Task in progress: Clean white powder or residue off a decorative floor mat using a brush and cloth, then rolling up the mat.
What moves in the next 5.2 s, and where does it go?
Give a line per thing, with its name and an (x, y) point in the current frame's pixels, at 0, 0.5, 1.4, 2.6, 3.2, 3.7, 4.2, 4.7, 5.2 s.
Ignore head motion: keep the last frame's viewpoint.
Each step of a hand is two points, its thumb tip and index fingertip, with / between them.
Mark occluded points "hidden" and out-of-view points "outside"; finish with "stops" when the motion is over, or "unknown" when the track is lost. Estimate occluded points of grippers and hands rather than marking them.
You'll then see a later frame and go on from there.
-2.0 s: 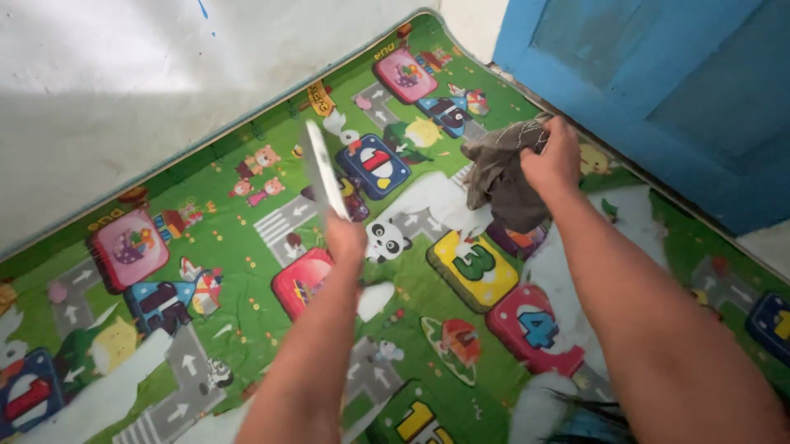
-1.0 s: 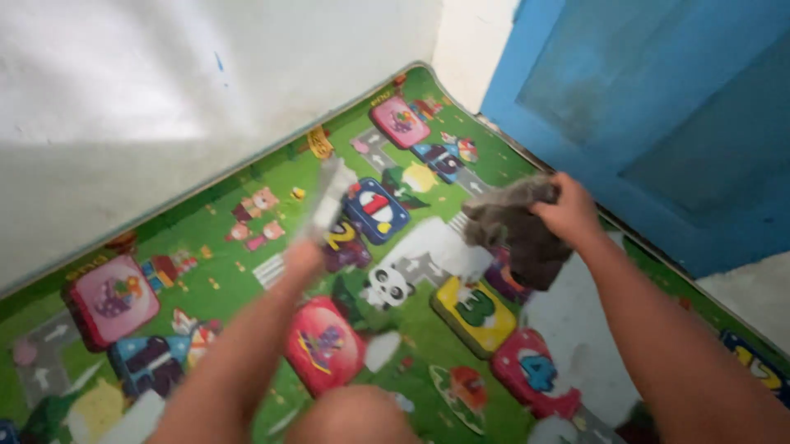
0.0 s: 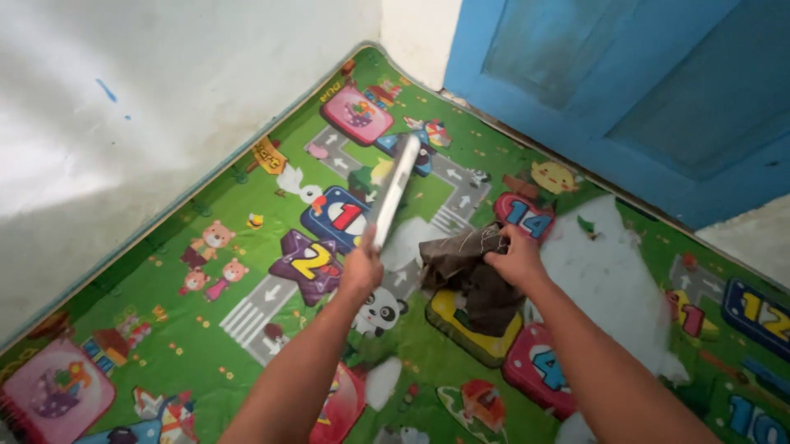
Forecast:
white hand brush with grey bristles: (393, 197) (394, 178) (388, 140) (472, 184) (310, 149) (339, 187) (361, 152) (414, 172) (475, 173)
dark brown cloth: (473, 276) (481, 269) (455, 288) (462, 306) (539, 262) (541, 262) (545, 263) (558, 251) (648, 256)
left hand: (374, 251)/(372, 226) (389, 233)/(382, 211) (373, 194)/(366, 168) (442, 224)/(442, 203) (319, 216)/(300, 185) (348, 236)/(334, 217) (364, 206)/(353, 187) (437, 235)/(418, 206) (500, 238)/(468, 217)
right hand: (488, 254)/(501, 233) (500, 249)/(511, 231) (449, 293)/(453, 253) (459, 302)/(469, 284) (524, 251)/(522, 232) (526, 244)/(520, 225) (540, 247)/(524, 210) (554, 230)/(561, 210) (649, 226)/(666, 221)

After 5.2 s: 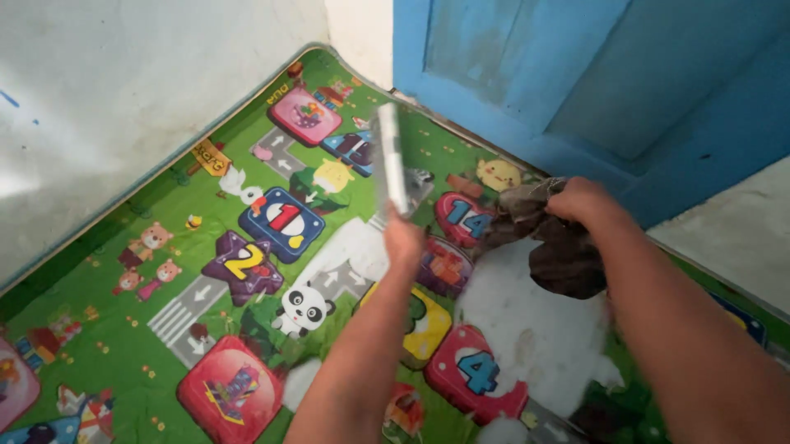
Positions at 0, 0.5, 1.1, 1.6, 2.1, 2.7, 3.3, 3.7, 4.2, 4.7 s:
white hand brush with grey bristles: (391, 163) (400, 172) (434, 191) (470, 195) (499, 202) (506, 193) (465, 198) (492, 205) (481, 197) (364, 170)
dark brown cloth: (552, 237) (550, 223) (569, 208) (594, 194) (604, 178) (600, 175) (603, 180) (605, 179) (563, 178) (484, 168)
left hand: (416, 223)/(389, 205) (419, 240)/(398, 215) (470, 257)/(453, 235) (500, 251)/(484, 234) (481, 251)/(482, 238) (460, 209)/(459, 203) (456, 255)/(447, 234) (527, 254)/(524, 249) (485, 243)/(485, 238) (374, 211)/(370, 207)
right hand: (550, 208)/(569, 203) (555, 194)/(577, 187) (587, 185)/(602, 172) (618, 179)/(637, 160) (631, 165)/(667, 141) (625, 163)/(659, 143) (626, 168)/(653, 147) (630, 168)/(656, 144) (586, 161)/(608, 136) (504, 148)/(522, 130)

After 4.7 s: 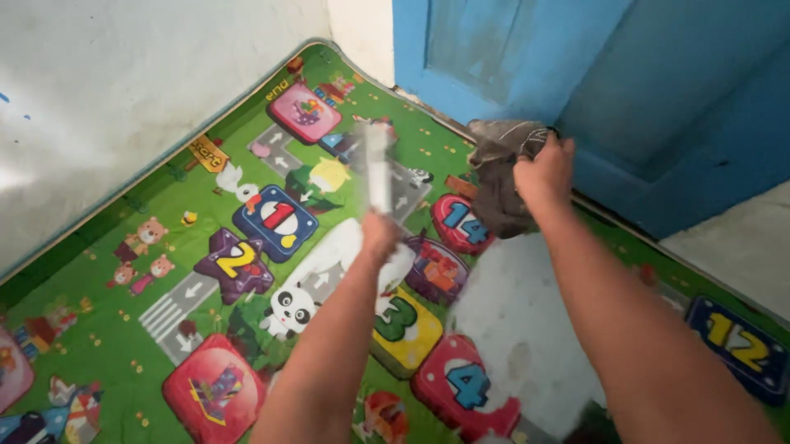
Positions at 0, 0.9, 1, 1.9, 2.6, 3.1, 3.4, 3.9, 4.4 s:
white hand brush with grey bristles: (377, 173) (251, 172) (198, 212) (164, 304) stops
dark brown cloth: (501, 175) (413, 157) (364, 170) (296, 219) (285, 165) (239, 213) (214, 239) (194, 195) (200, 200)
left hand: (384, 217)/(380, 212) (256, 235)/(244, 221) (203, 276)/(182, 256) (295, 232)/(289, 212) (288, 177)/(283, 159) (239, 231)/(228, 208) (217, 261)/(204, 237) (197, 209)/(183, 189) (205, 213)/(189, 196)
right hand: (523, 154)/(544, 134) (425, 150)/(434, 114) (379, 163)/(380, 128) (303, 238)/(301, 217) (294, 185)/(289, 164) (247, 237)/(235, 214) (225, 266)/(211, 244) (205, 212)/(192, 195) (212, 213)/(200, 199)

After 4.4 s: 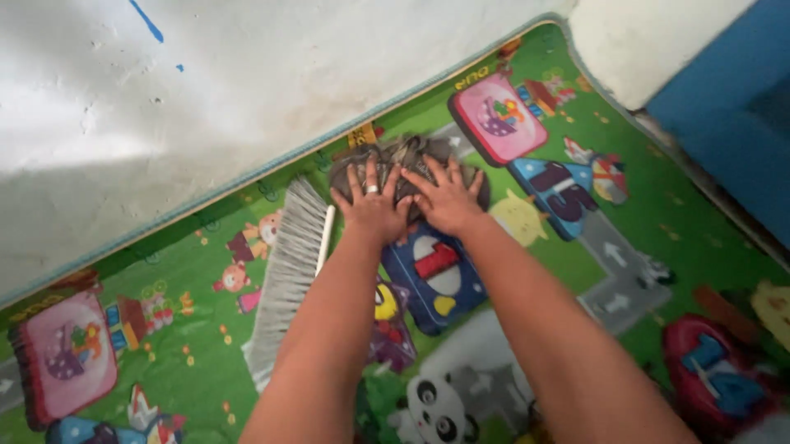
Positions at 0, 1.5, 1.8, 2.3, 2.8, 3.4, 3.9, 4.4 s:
dark brown cloth: (407, 176) (687, 204) (701, 244) (735, 344) (755, 338) (741, 269) (585, 245) (580, 190)
left hand: (412, 199)/(396, 165) (685, 225)/(681, 191) (701, 277)/(699, 235) (732, 390)/(729, 335) (754, 380)/(748, 326) (745, 310)/(743, 261) (577, 290)/(572, 237) (572, 228)/(574, 182)
right hand: (415, 199)/(405, 173) (683, 232)/(686, 202) (698, 280)/(702, 248) (721, 389)/(723, 349) (738, 378)/(740, 341) (727, 308)/(731, 270) (589, 297)/(589, 247) (581, 236)/(583, 188)

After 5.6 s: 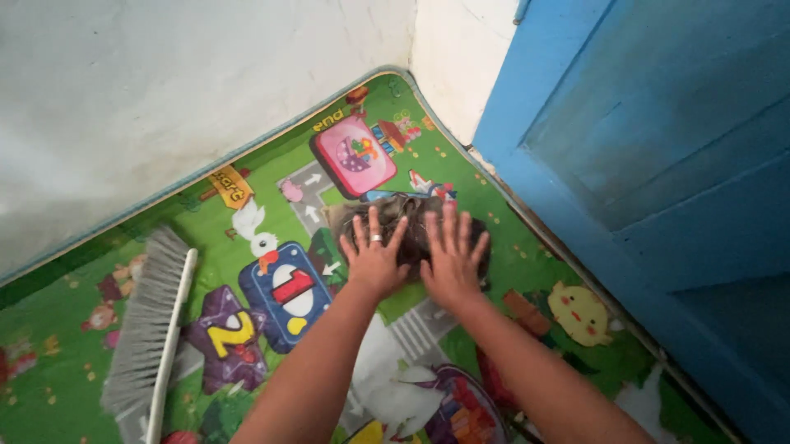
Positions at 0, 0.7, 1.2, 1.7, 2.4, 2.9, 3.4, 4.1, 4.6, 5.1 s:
dark brown cloth: (413, 234) (394, 163) (383, 123) (362, 99) (357, 170) (339, 234) (334, 202) (345, 270) (324, 252) (319, 207)
green play mat with floral underside: (395, 333) (395, 333) (395, 333) (395, 333) (395, 333) (395, 333) (395, 333) (395, 333) (395, 333) (354, 332)
left hand: (409, 271)/(405, 219) (403, 191)/(398, 163) (397, 152)/(393, 126) (387, 138)/(372, 113) (381, 199)/(377, 170) (357, 259)/(349, 216) (349, 231)/(328, 195) (344, 290)/(340, 251) (287, 214)/(282, 198) (279, 172)/(264, 150)
right hand: (422, 262)/(432, 211) (411, 183)/(414, 154) (405, 147)/(408, 124) (393, 130)/(386, 106) (396, 184)/(389, 164) (371, 245)/(376, 217) (362, 218)/(364, 195) (373, 277)/(372, 252) (362, 243)/(363, 218) (359, 209)/(359, 187)

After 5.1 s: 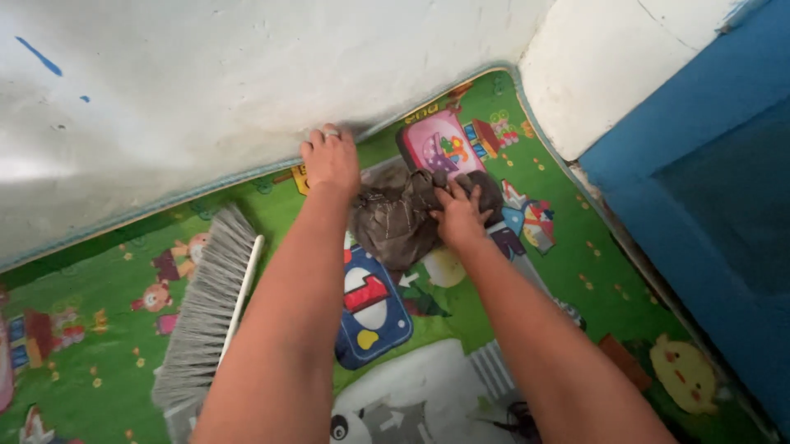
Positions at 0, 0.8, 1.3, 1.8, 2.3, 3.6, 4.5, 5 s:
dark brown cloth: (416, 216) (533, 351) outside outside stops
green play mat with floral underside: (389, 345) (418, 360) (428, 369) (427, 377) (424, 374) (412, 403) (409, 393) (417, 383)
left hand: (353, 162)/(340, 134) (419, 269)/(416, 265) (419, 309)/(418, 301) (405, 333)/(401, 326) (417, 296)/(412, 291) (462, 370)/(459, 352) (464, 434)/(523, 394) (486, 242)/(495, 192)
right hand: (432, 217)/(435, 191) (554, 297)/(572, 274) (728, 312)/(741, 302) (747, 330)/(726, 269) (654, 346)/(634, 336) (657, 396)/(601, 339) (735, 322)/(749, 283) (671, 291)/(685, 263)

